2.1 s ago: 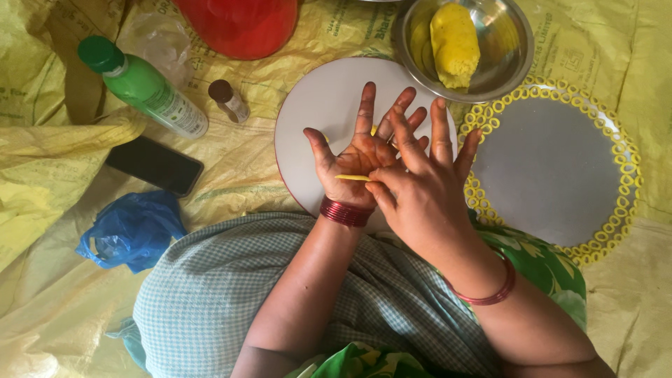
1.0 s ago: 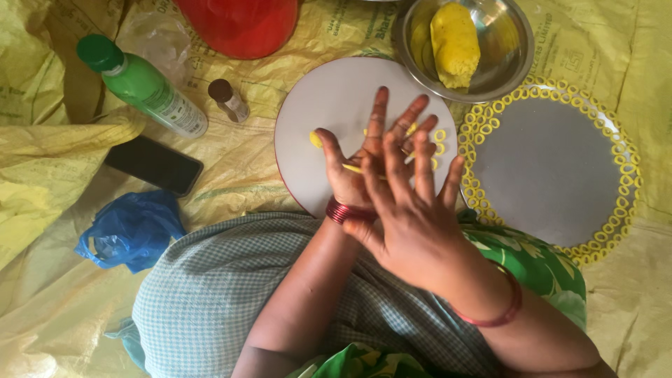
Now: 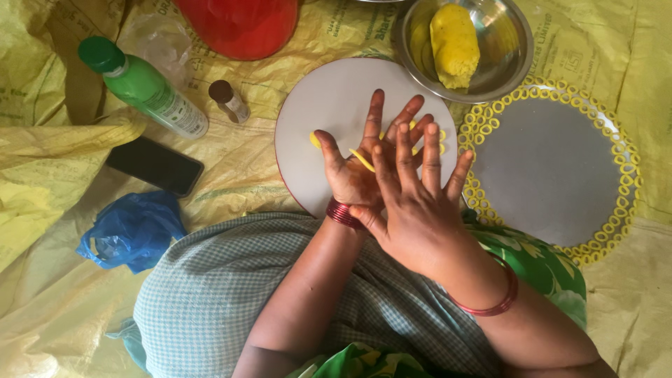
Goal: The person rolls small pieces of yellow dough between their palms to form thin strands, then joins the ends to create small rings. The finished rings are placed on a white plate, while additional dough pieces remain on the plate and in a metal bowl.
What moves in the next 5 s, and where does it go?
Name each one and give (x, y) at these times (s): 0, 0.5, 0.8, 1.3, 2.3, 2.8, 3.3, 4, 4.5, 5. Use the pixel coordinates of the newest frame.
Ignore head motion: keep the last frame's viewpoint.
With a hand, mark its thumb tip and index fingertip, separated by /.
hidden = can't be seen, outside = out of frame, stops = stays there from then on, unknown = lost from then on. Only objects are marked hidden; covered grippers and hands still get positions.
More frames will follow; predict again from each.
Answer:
yellow dough piece (strand shaped into a ring): (362, 160) (357, 186) (357, 169) (353, 183) (345, 182) (358, 156) (350, 171) (396, 131) (390, 124) (401, 127)
left hand: (310, 134)/(382, 95) (309, 132)/(383, 92) (319, 134)/(393, 96) (303, 131)/(371, 89) (292, 130)/(363, 83) (299, 129)/(373, 86) (302, 129)/(375, 86) (381, 130)/(395, 116) (375, 123)/(381, 110) (378, 125)/(389, 117)
right hand: (349, 212)/(380, 143) (356, 238)/(375, 165) (343, 217)/(368, 150) (369, 234)/(395, 163) (358, 255)/(373, 189) (351, 209)/(372, 139) (366, 181)/(371, 164) (411, 135)/(399, 137) (411, 131)/(406, 121) (419, 122)/(417, 111)

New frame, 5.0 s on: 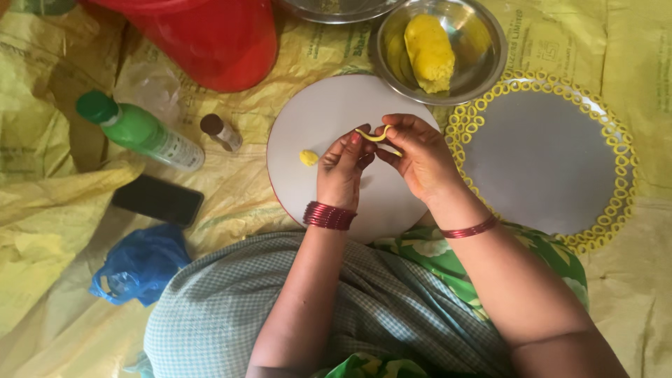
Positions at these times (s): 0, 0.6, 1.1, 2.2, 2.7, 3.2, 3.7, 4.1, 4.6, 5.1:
yellow dough piece (strand shaped into a ring): (377, 138) (382, 144) (384, 136) (384, 139) (383, 143) (443, 123) (435, 163) (442, 162) (440, 170) (440, 170)
left hand: (355, 138)/(366, 130) (368, 143)/(367, 132) (375, 145)/(374, 132) (367, 147)/(368, 141) (355, 140)/(368, 144) (354, 156)/(347, 145) (347, 163)/(343, 153) (340, 159)/(336, 151) (316, 121)/(308, 97) (324, 134)/(334, 131)
right hand: (392, 131)/(390, 121) (393, 133)/(388, 127) (382, 142)/(377, 135) (384, 144)/(390, 106) (388, 143)/(391, 106) (439, 120)/(457, 90) (439, 159)/(443, 140) (451, 152)/(451, 137) (438, 146)/(439, 135) (368, 189)/(361, 183)

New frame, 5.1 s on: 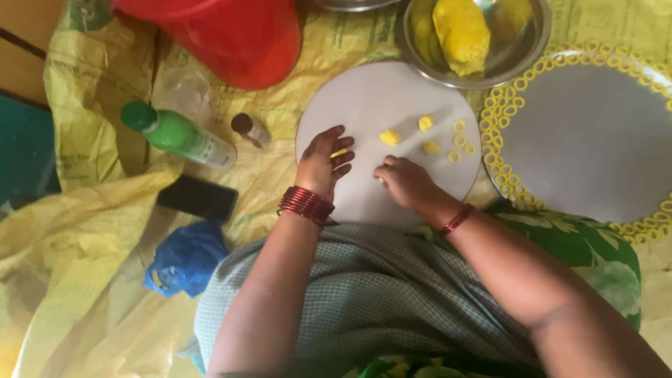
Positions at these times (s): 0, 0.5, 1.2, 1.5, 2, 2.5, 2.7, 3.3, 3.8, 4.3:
yellow dough piece (lump rolled into a strand): (380, 178) (273, 174) (195, 192) (182, 188) (174, 193) (166, 197) (202, 200) hidden hidden hidden
left hand: (332, 134)/(344, 129) (244, 141)/(294, 99) (227, 153)/(294, 116) (222, 158)/(289, 117) (219, 157)/(287, 111) (224, 157)/(296, 108) (240, 155)/(322, 113) (271, 152)/(334, 120) (277, 149)/(324, 118) (292, 150)/(348, 140)
right hand: (384, 184)/(377, 178) (308, 183)/(304, 165) (286, 225)/(296, 159) (280, 219)/(282, 150) (265, 237)/(274, 163) (280, 229)/(290, 161) (327, 164)/(334, 108) (309, 146)/(321, 103) (298, 172)/(300, 132) (317, 151)/(326, 115)

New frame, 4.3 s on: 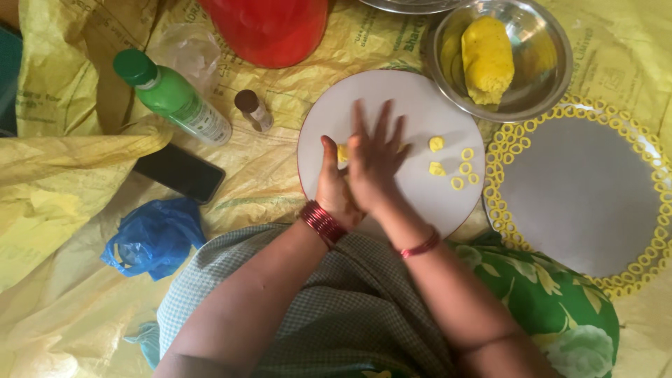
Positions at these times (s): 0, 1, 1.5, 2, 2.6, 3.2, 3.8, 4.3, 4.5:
yellow dough piece (lump rolled into a strand): hidden hidden hidden hidden (365, 182) hidden hidden (335, 137) (332, 132)
left hand: (320, 137)/(377, 138) (324, 131)/(375, 125) (313, 133)/(350, 111) (308, 127)/(358, 109) (322, 135)/(378, 136) (319, 130)/(375, 117) (314, 131)/(356, 101) (271, 112)/(345, 91) (287, 105)/(352, 95)
right hand: (350, 145)/(362, 106) (346, 147)/(360, 103) (336, 156)/(339, 113) (336, 153)/(340, 111) (369, 130)/(387, 89) (343, 155)/(348, 108) (340, 156)/(349, 105) (354, 140)/(357, 133) (354, 147)/(352, 136)

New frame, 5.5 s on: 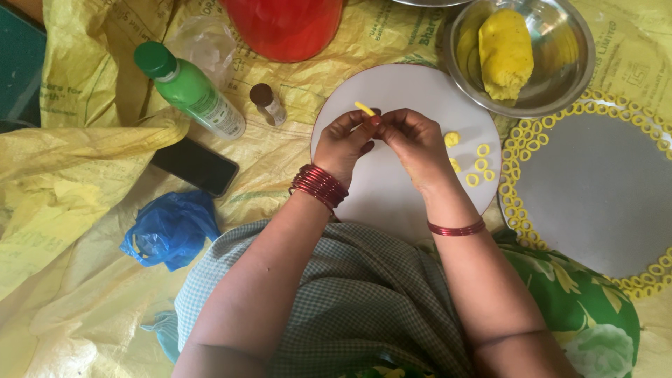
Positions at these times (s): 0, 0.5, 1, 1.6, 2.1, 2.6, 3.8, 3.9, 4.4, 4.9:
yellow dough piece (lump rolled into a strand): (368, 110) (368, 111) (357, 133) (366, 141) hidden hidden hidden hidden (382, 177) (358, 160)
left hand: (377, 119)/(378, 116) (369, 121)/(378, 110) (309, 102)/(375, 95) (304, 110)/(381, 89) (339, 128)/(415, 120) (333, 131)/(394, 115) (327, 129)/(395, 111) (324, 126)/(395, 107) (325, 124)/(410, 112) (324, 124)/(413, 116)
right hand: (380, 127)/(377, 124) (387, 125)/(379, 127) (366, 155)/(375, 150) (362, 153)/(374, 144) (374, 135)/(383, 82) (352, 149)/(354, 103) (365, 144)/(366, 99) (357, 152)/(355, 103) (401, 124)/(427, 67) (371, 137)/(387, 84)

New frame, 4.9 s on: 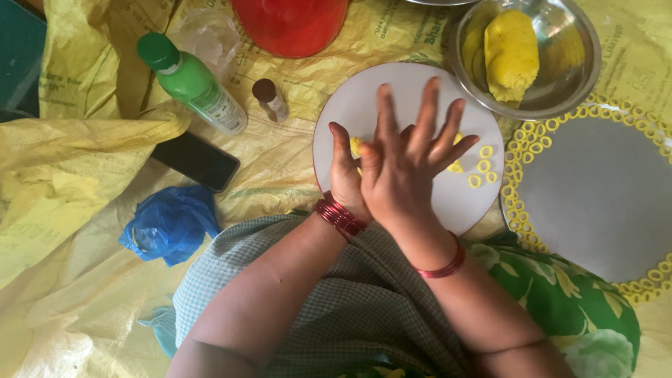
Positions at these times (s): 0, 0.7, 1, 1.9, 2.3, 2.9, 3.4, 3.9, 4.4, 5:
yellow dough piece (lump rolled into a strand): (360, 159) (328, 134) (339, 147) (340, 141) (335, 159) (340, 167) (354, 166) (349, 152) (393, 133) (376, 107)
left hand: (326, 123)/(416, 116) (267, 101)/(350, 62) (274, 102)/(358, 65) (276, 103)/(368, 68) (279, 104)/(377, 69) (289, 107)/(379, 76) (298, 108)/(393, 83) (308, 107)/(382, 90) (384, 127)/(400, 112) (362, 105)/(373, 105)
right hand: (374, 137)/(391, 83) (341, 204)/(340, 145) (339, 213)/(338, 151) (347, 206)/(356, 145) (339, 224)/(345, 153) (329, 233)/(337, 161) (384, 171)/(384, 140) (360, 165)/(364, 155) (405, 124)/(394, 125) (406, 113)/(405, 104)

